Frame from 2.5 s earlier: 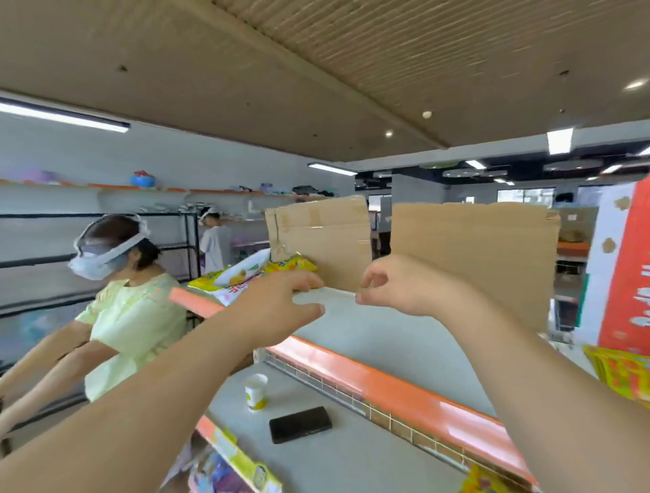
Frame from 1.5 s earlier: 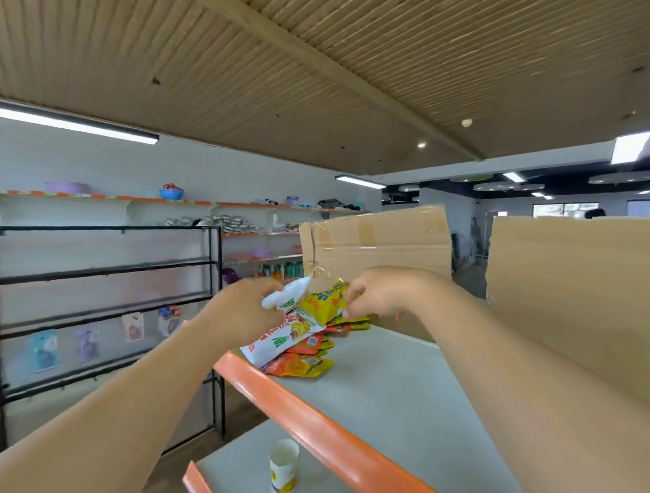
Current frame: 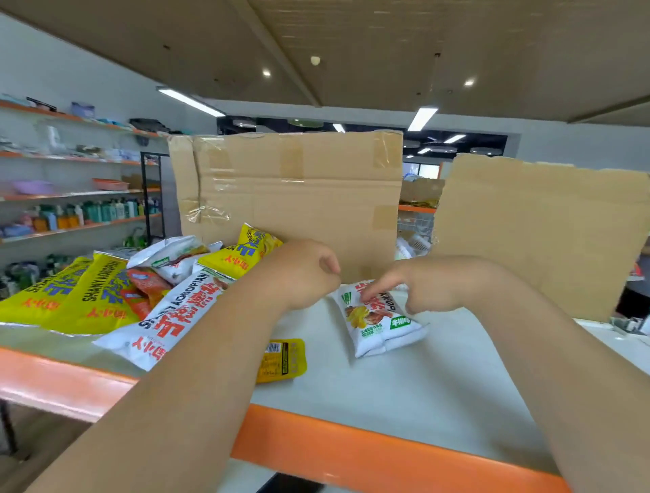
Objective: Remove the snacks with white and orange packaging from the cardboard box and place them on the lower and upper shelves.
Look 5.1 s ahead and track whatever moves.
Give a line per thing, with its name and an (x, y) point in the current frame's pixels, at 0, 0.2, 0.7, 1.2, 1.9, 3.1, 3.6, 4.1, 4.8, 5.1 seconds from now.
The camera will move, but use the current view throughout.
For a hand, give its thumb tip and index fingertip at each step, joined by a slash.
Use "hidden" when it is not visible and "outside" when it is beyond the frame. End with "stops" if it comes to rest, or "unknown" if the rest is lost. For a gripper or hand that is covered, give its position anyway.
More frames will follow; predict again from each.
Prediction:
white snack bag: (378, 319) (385, 316) (410, 319) (424, 320) (413, 323) hidden outside outside outside outside
small orange snack pouch: (276, 361) (276, 361) (277, 348) (346, 323) (342, 331) hidden outside outside outside outside
left hand: (335, 278)/(338, 276) (324, 312)/(318, 304) (339, 329)/(353, 307) (351, 335)/(349, 312) (334, 343)/(325, 324) unknown
right hand: (417, 301)/(360, 302) (391, 325)/(397, 303) (386, 342)/(374, 293) (399, 336)/(392, 300) (405, 335)/(372, 291) unknown

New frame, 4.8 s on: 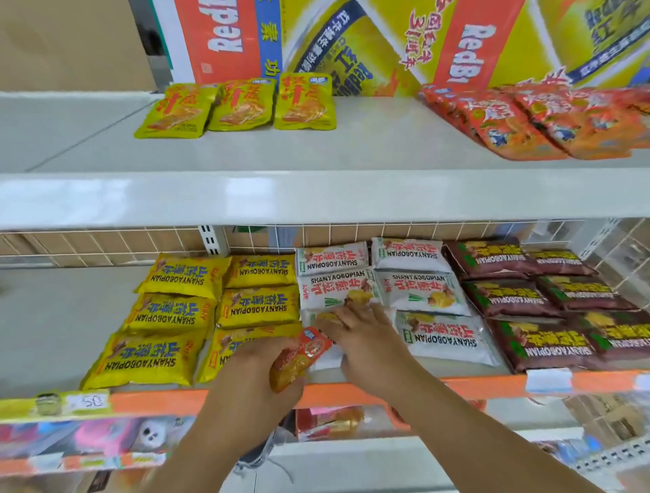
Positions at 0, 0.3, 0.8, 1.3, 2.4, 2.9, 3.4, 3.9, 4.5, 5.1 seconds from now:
white snack bag: (331, 344) (334, 349) (337, 345) (413, 383) hidden hidden hidden hidden hidden hidden
small orange snack pouch: (301, 358) (299, 356) (303, 342) (316, 250) (634, 53) outside outside outside outside outside
left hand: (302, 383)/(302, 349) (301, 382)/(302, 347) (302, 373)/(308, 328) (350, 325)/(346, 227) outside outside outside outside outside outside
right hand: (350, 358)/(321, 322) (336, 371)/(319, 321) (330, 346)/(321, 289) (407, 291)/(372, 246) outside outside outside outside outside outside

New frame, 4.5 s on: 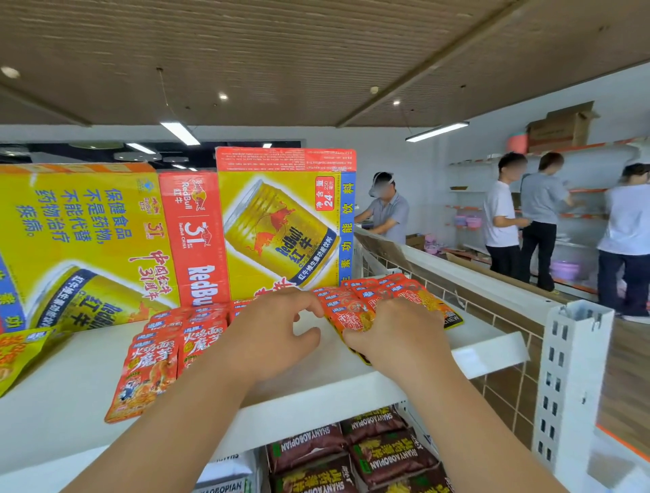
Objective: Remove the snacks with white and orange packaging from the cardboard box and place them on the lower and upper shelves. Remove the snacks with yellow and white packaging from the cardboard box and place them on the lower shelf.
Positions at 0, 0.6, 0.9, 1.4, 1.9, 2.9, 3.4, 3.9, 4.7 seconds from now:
small orange snack pouch: (349, 317) (352, 323) (323, 305) (323, 305) hidden hidden hidden hidden hidden
left hand: (317, 332)/(324, 315) (326, 351)/(330, 316) (271, 356)/(275, 314) outside unknown
right hand: (346, 324)/(380, 331) (346, 311)/(368, 302) (300, 304)/(317, 297) outside unknown

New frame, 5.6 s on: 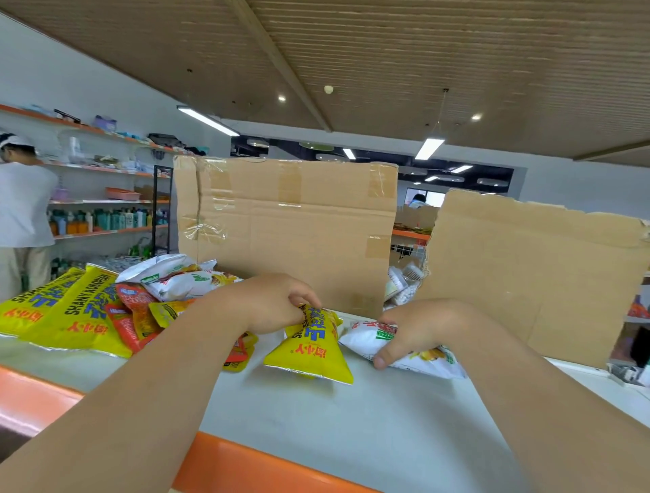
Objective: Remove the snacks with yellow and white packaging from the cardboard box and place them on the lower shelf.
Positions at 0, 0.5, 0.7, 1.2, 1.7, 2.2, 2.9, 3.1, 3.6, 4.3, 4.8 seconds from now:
white snack bag: (404, 349) (418, 349) (420, 349) (396, 359) (433, 355) (430, 349) (472, 376) outside hidden outside outside
yellow snack bag: (311, 346) (316, 350) (314, 348) (311, 344) (331, 352) (342, 357) (355, 374) (449, 369) hidden outside outside
left hand: (295, 311)/(324, 307) (348, 327)/(348, 316) (339, 331)/(344, 313) (323, 318)/(341, 321) (300, 348)/(314, 325) (356, 391)/(356, 346) (359, 403)/(366, 375) (460, 403)/(470, 374) unknown
right hand: (371, 365)/(386, 343) (398, 368)/(401, 336) (397, 365)/(405, 336) (421, 348)/(383, 328) (415, 347)/(434, 329) (422, 361)/(408, 322) (467, 392)/(431, 351) (647, 425)/(541, 352) unknown

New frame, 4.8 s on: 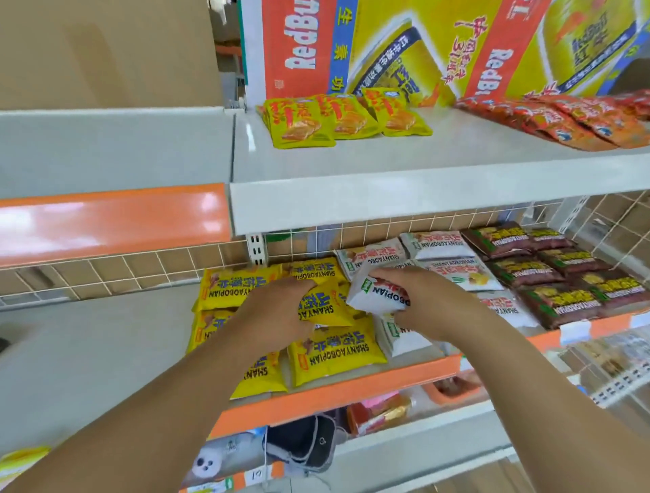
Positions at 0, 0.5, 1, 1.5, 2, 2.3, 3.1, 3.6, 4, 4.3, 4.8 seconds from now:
white snack bag: (388, 291) (408, 275) (407, 277) (382, 277) (358, 286) (359, 287) (464, 278) (441, 270) (379, 247) (368, 245) (376, 245)
yellow snack bag: (315, 304) (323, 268) (313, 266) stops
left hand: (316, 321)/(316, 273) (328, 279)/(327, 247) (321, 285)/(319, 240) (277, 306)/(266, 277) (266, 287)/(258, 266) (271, 294)/(260, 264) (429, 301)/(413, 270) (414, 298)/(394, 272) (380, 283)/(358, 256) (371, 284)/(353, 257) (384, 286)/(361, 258)
right hand: (395, 314)/(370, 266) (420, 292)/(395, 251) (419, 293)/(391, 253) (393, 292)/(365, 254) (373, 298)/(340, 264) (375, 300)/(342, 266) (473, 294)/(449, 255) (456, 281)/(423, 250) (395, 250)/(360, 236) (388, 246)/(350, 235) (386, 260)/(360, 228)

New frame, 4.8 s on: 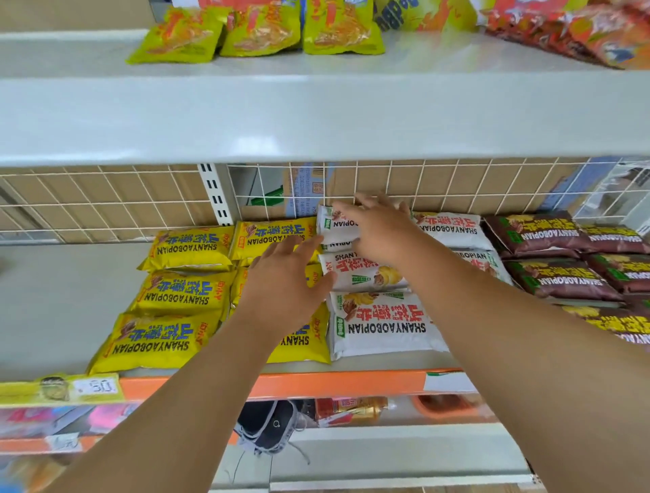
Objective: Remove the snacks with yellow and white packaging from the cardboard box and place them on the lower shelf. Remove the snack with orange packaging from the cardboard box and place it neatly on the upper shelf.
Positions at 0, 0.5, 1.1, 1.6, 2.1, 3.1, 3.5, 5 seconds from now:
left hand: (332, 272)/(319, 235) (335, 321)/(320, 248) unknown
right hand: (362, 241)/(336, 198) (370, 308)/(337, 269) (74, 293)/outside unknown

